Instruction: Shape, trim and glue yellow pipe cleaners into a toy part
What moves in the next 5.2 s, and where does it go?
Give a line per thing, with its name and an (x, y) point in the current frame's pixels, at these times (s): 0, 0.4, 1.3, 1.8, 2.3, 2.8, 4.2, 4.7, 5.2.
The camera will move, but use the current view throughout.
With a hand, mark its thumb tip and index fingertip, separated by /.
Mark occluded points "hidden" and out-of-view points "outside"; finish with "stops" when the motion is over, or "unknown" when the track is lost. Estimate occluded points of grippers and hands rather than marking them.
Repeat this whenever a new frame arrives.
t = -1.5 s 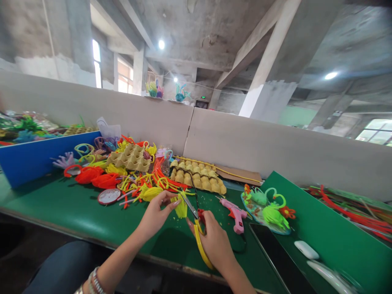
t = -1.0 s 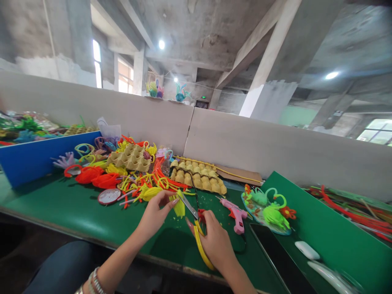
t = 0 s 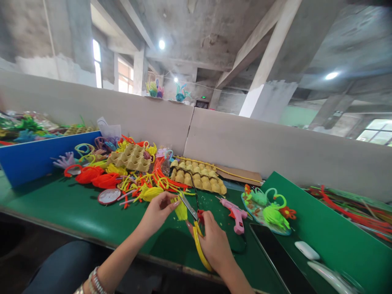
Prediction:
scissors with red and yellow handles: (198, 223) (198, 223) (198, 224) (198, 224) (198, 224) (198, 224) (201, 218) (207, 212) (198, 221)
right hand: (196, 224)/(199, 223) (195, 224)/(199, 226) (195, 225)/(199, 227) (196, 224)/(200, 226) (197, 224)/(201, 226) (196, 225)/(201, 227) (197, 217)/(205, 217) (202, 215)/(209, 212) (196, 225)/(197, 220)

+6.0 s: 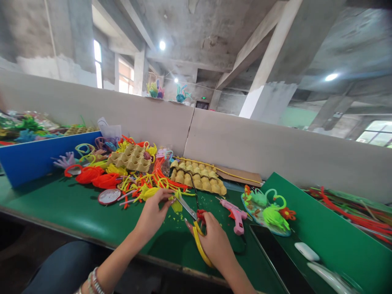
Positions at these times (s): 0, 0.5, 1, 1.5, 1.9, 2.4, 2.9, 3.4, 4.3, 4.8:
scissors with red and yellow handles: (198, 222) (197, 223) (197, 224) (196, 224) (196, 224) (196, 225) (199, 222) (208, 215) (194, 223) (196, 222)
yellow pipe cleaner toy part: (176, 203) (179, 208) (179, 209) (179, 209) (178, 210) (179, 212) (177, 209) (174, 207) (177, 202) (176, 201)
right hand: (194, 223)/(197, 220) (193, 224)/(198, 223) (194, 225)/(198, 227) (194, 225)/(199, 230) (194, 226)/(198, 227) (193, 226)/(198, 231) (194, 222)/(201, 231) (214, 222)/(211, 214) (190, 225)/(193, 224) (192, 223)/(196, 223)

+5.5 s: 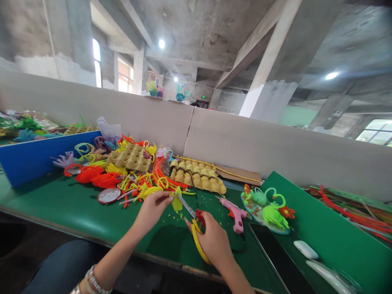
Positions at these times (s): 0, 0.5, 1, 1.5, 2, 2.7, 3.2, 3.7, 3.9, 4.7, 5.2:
yellow pipe cleaner toy part: (176, 201) (178, 207) (179, 206) (179, 207) (178, 206) (177, 206) (176, 206) (177, 208) stops
right hand: (192, 222)/(197, 219) (192, 224)/(196, 223) (192, 224)/(197, 229) (190, 224)/(197, 228) (192, 224)/(197, 228) (190, 224)/(198, 234) (190, 224)/(198, 233) (192, 226)/(198, 229) (191, 227)/(198, 229) (191, 225)/(199, 231) (191, 226)/(197, 227)

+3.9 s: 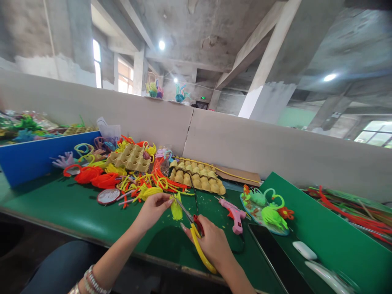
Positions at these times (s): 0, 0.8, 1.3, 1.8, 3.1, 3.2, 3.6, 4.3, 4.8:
right hand: (190, 227)/(197, 230) (190, 226)/(198, 232) (191, 226)/(196, 228) (192, 227)/(197, 228) (188, 228)/(195, 233) (188, 228)/(195, 233) (187, 228)/(196, 234) (184, 229)/(195, 239) (194, 220)/(200, 225)

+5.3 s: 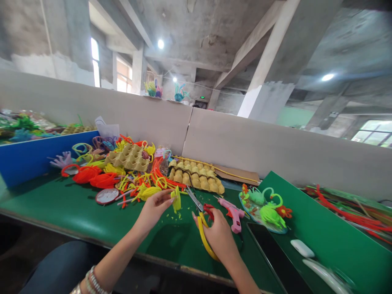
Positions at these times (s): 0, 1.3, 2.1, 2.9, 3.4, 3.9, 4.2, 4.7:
scissors with red and yellow handles: (204, 213) (196, 219) (194, 221) (194, 221) (194, 220) (193, 221) stops
left hand: (177, 199)/(175, 192) (177, 200)/(176, 195) (175, 200)/(171, 190) (175, 199)/(174, 194) (175, 201)/(173, 194) (175, 200)/(169, 190) (175, 200)/(167, 194) (174, 200)/(166, 196)
right hand: (196, 215)/(204, 212) (191, 221)/(196, 218) (191, 223)/(195, 220) (191, 225)/(194, 222) (191, 223)/(195, 220) (190, 224)/(194, 224) (190, 224)/(195, 227) (187, 223)/(195, 231)

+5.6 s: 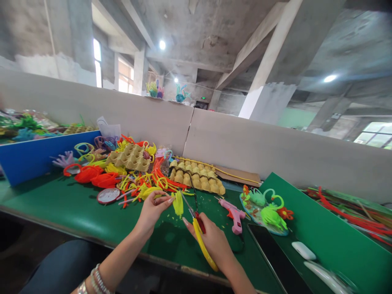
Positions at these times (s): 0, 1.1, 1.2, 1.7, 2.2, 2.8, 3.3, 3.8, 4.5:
scissors with red and yellow handles: (197, 220) (193, 223) (193, 222) (192, 223) (206, 213) (206, 213) (196, 220) (195, 221) (193, 223)
right hand: (191, 222)/(198, 229) (189, 227)/(195, 231) (188, 226)/(195, 231) (187, 225)/(195, 233) (199, 217)/(208, 218) (201, 216)/(209, 215) (193, 223)/(197, 217) (193, 224)/(197, 220) (191, 226)/(194, 226)

